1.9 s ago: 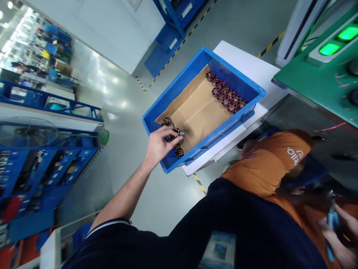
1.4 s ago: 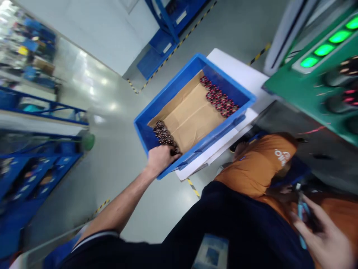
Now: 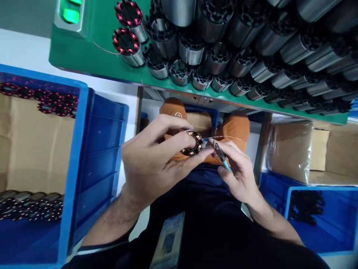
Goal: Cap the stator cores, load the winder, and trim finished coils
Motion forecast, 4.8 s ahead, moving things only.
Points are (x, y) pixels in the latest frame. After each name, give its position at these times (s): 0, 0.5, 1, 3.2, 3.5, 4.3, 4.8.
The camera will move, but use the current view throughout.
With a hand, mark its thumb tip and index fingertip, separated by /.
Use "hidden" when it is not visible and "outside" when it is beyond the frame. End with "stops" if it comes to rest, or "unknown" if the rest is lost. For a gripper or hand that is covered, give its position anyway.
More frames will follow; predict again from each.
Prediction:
blue-handled wire cutters: (222, 155) (224, 158) (218, 148) hidden (202, 140) (222, 154) (225, 158)
copper-wound stator: (192, 143) (197, 150) (197, 134) (60, 220) outside hidden hidden
red-wound stator: (128, 46) (128, 46) (128, 46) (128, 46) (128, 46) (179, 135) (197, 151)
left hand: (209, 148)/(200, 148) (214, 156)/(205, 156) (209, 136)/(198, 138) (67, 223)/(83, 213) outside (193, 139)/(186, 141) (215, 152)/(200, 156)
right hand: (218, 166)/(207, 140) (221, 166)/(206, 146) (217, 153)/(212, 132) unknown

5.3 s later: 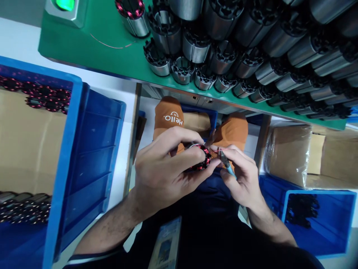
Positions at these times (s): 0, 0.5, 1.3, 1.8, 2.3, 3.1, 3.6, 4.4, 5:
blue-handled wire cutters: (225, 161) (227, 151) (225, 151) (217, 138) (216, 143) (212, 151) (222, 154) (227, 144) (221, 150)
red-wound stator: (199, 157) (203, 136) (210, 138) outside outside outside outside hidden hidden
red-wound stator: (133, 15) (133, 15) (133, 15) (133, 15) (133, 15) outside (193, 142) (192, 133) (204, 134)
left hand: (216, 159)/(203, 164) (210, 141)/(201, 142) (225, 137)/(214, 140) (21, 125)/(10, 123) (15, 91)/(4, 92) (112, 2)/(104, 9) (212, 149)/(200, 148) (207, 143)/(196, 140) (214, 137)/(207, 141)
right hand: (222, 170)/(209, 151) (221, 157)/(217, 134) (217, 152)/(216, 133) (212, 148)/(229, 117) unknown

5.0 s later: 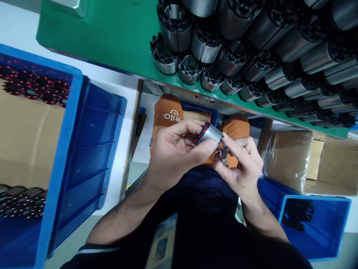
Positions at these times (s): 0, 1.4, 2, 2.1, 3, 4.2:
blue-handled wire cutters: (224, 153) (211, 144) (202, 151) (206, 153) (230, 160) (229, 155)
red-wound stator: (209, 137) outside hidden hidden hidden hidden
copper-wound stator: hidden hidden hidden hidden (203, 149) (219, 138)
left hand: (219, 142)/(212, 145) outside unknown
right hand: (218, 153)/(217, 134) (207, 154)/(207, 137) (203, 167)/(198, 142) (206, 168)/(201, 144) (225, 170)/(221, 139) (224, 158)/(227, 137)

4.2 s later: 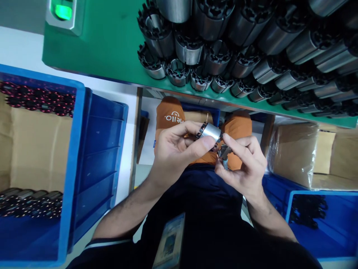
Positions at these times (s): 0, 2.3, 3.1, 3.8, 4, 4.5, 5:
blue-handled wire cutters: (224, 152) hidden (198, 155) (219, 156) (241, 155) (230, 161) (227, 157)
copper-wound stator: (210, 136) (73, 195) hidden hidden hidden hidden hidden
copper-wound stator: hidden hidden hidden hidden (247, 138) (202, 149) (197, 146)
left hand: (219, 137)/(214, 139) (76, 205)/(89, 189) unknown

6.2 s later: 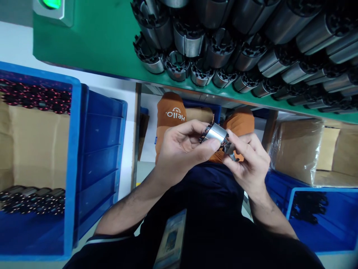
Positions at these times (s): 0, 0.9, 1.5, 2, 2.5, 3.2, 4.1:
blue-handled wire cutters: (229, 149) (213, 142) (207, 139) (213, 145) (221, 148) (233, 156) (229, 143)
copper-wound stator: (215, 137) (45, 179) (44, 202) hidden hidden hidden hidden
red-wound stator: hidden hidden hidden hidden hidden (204, 144) (200, 134)
left hand: (227, 140)/(216, 140) (56, 182)/(60, 169) (49, 203)/(66, 182) unknown

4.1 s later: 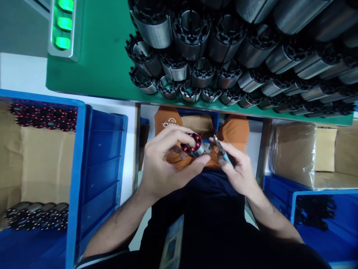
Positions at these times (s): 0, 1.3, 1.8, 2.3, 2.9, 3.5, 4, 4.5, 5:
blue-handled wire cutters: (222, 151) (219, 146) (210, 148) (202, 150) (215, 161) (219, 163) (230, 166) (225, 166) (223, 154)
red-wound stator: (193, 145) (60, 137) (6, 137) (11, 133) (18, 129) stops
red-wound stator: hidden hidden hidden hidden hidden hidden (200, 159) (194, 162) (187, 150)
left hand: (209, 153)/(198, 151) (72, 139)/(76, 139) (21, 132)/(11, 134) outside unknown
right hand: (220, 159)/(207, 142) (214, 155)/(212, 136) unknown

